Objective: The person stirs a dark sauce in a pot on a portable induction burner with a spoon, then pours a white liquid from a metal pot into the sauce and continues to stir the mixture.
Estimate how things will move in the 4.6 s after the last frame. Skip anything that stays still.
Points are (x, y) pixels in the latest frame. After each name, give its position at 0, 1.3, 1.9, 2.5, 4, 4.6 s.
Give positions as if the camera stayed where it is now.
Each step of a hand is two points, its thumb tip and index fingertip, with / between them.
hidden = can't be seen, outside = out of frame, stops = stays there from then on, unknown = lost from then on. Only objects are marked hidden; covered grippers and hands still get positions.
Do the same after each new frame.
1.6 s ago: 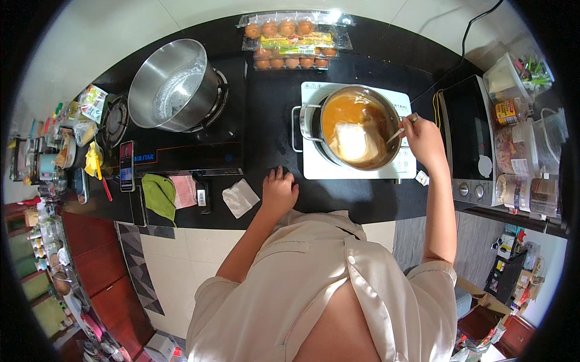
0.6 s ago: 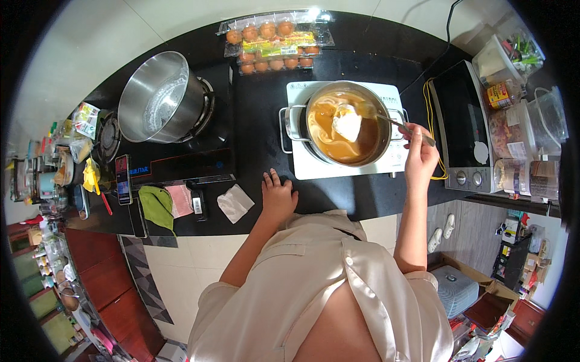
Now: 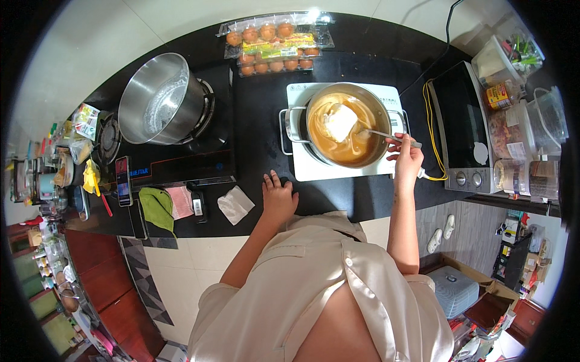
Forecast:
metal spoon: (384, 135) (340, 134) (367, 122) (347, 150) (347, 136) (341, 127)
right hand: (406, 134)/(395, 135) (355, 143)/(352, 141) (388, 126)/(383, 126) (353, 156)/(352, 153) (347, 144)/(346, 139) (348, 131)/(346, 127)

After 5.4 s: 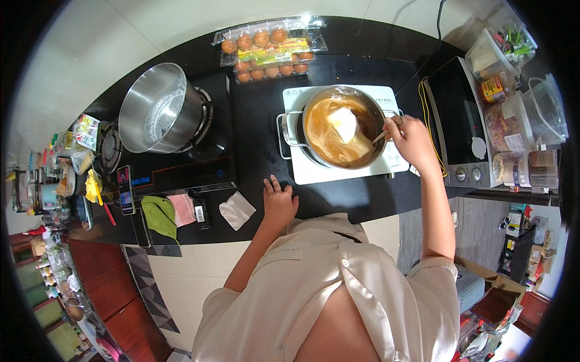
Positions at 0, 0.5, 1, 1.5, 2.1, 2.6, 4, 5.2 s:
metal spoon: (382, 135) (350, 132) (387, 119) (365, 143) (385, 127) (358, 107) (381, 147) (350, 164)
right hand: (388, 120)/(388, 129) (367, 125)/(354, 129) (403, 123)/(396, 122) (376, 146)/(372, 144) (393, 125)/(394, 126) (367, 103)/(362, 106) (391, 120)/(385, 143) (361, 165)/(358, 160)

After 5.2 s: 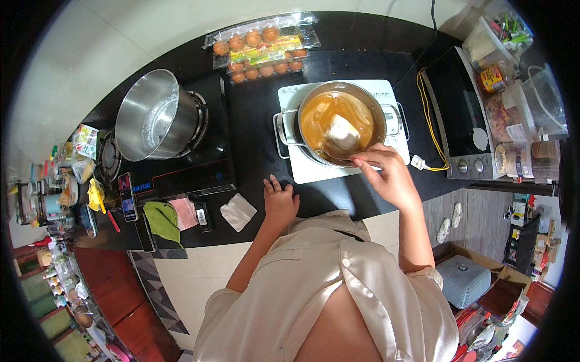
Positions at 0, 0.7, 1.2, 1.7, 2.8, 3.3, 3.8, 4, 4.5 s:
metal spoon: (349, 161) (359, 105) (359, 152) (355, 111) (345, 155) (354, 126) (362, 151) (341, 160) (348, 106)
right hand: (360, 162)/(357, 157) (367, 112)/(370, 111) (371, 135)/(359, 149) (361, 116)/(364, 117) (362, 177)/(367, 173) (360, 138)/(365, 137) (368, 160)/(373, 163) (349, 172)/(348, 166) (358, 114)/(354, 107)

